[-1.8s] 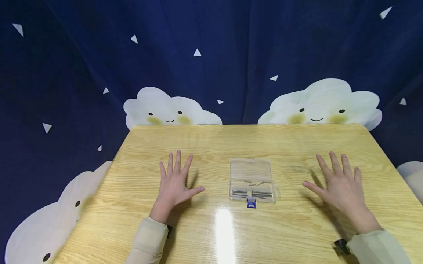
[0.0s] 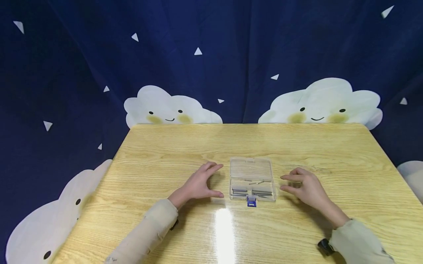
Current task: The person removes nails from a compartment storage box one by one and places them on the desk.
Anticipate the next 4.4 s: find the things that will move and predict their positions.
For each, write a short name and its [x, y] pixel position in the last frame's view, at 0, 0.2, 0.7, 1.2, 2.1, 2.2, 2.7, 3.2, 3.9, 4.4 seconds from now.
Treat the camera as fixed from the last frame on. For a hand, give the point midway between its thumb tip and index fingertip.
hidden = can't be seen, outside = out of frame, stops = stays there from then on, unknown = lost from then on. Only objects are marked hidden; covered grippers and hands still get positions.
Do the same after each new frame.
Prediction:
left hand: [225, 180] [228, 182] [232, 184] [234, 186] stops
right hand: [283, 184] [279, 185] [272, 190] [264, 193] [257, 194] [258, 194] [257, 194] [258, 192] [265, 185] [272, 180]

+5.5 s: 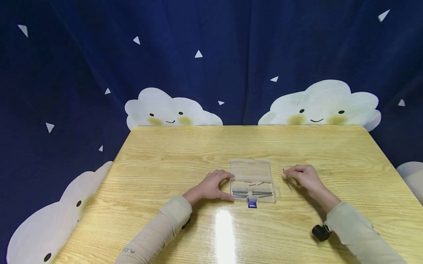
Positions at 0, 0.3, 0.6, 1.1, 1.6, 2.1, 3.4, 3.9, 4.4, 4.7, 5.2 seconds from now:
right hand: [286, 171] [287, 170] [287, 169] [287, 170] [288, 171] [289, 170] [281, 179] [272, 186] [266, 194] [265, 195] [263, 195]

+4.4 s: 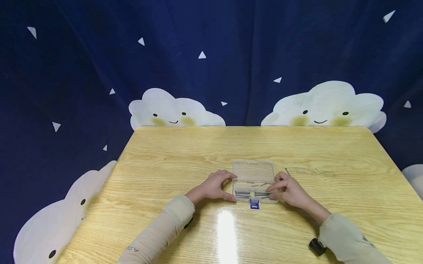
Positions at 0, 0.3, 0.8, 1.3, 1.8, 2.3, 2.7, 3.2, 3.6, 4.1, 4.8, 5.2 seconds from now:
long steel nail: hidden hidden hidden hidden hidden hidden hidden [263, 195] [266, 193] [270, 187] [277, 185] [283, 181]
right hand: [269, 195] [267, 196] [265, 196] [265, 197] [264, 197] [265, 197] [264, 197] [265, 195] [266, 192] [270, 188] [278, 184] [284, 181]

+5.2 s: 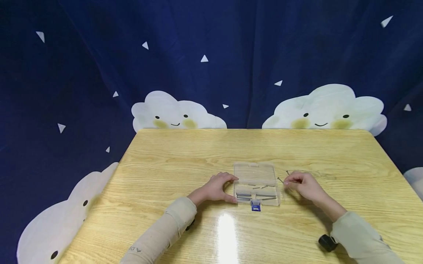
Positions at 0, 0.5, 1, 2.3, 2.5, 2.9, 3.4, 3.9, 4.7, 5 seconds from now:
long steel nail: [284, 183] [288, 179] [291, 178] [295, 176] stops
right hand: [285, 183] [290, 177] [293, 175] [297, 175] [297, 174] [297, 174] [296, 173] [289, 179] [275, 189] [270, 194]

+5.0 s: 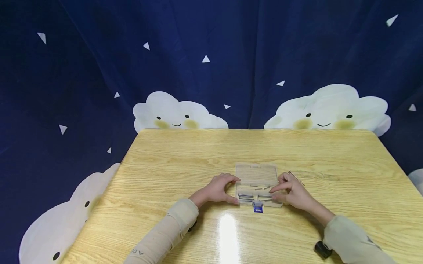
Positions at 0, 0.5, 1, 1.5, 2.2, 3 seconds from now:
right hand: [273, 196] [268, 199] [264, 201] stops

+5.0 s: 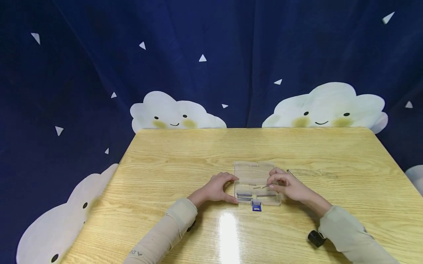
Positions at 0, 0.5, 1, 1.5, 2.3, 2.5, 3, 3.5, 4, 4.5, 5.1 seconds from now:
long steel nail: [271, 187] [278, 182] [288, 181] [294, 177] [297, 174] stops
right hand: [270, 186] [277, 181] [286, 179] [291, 173] [293, 168] stops

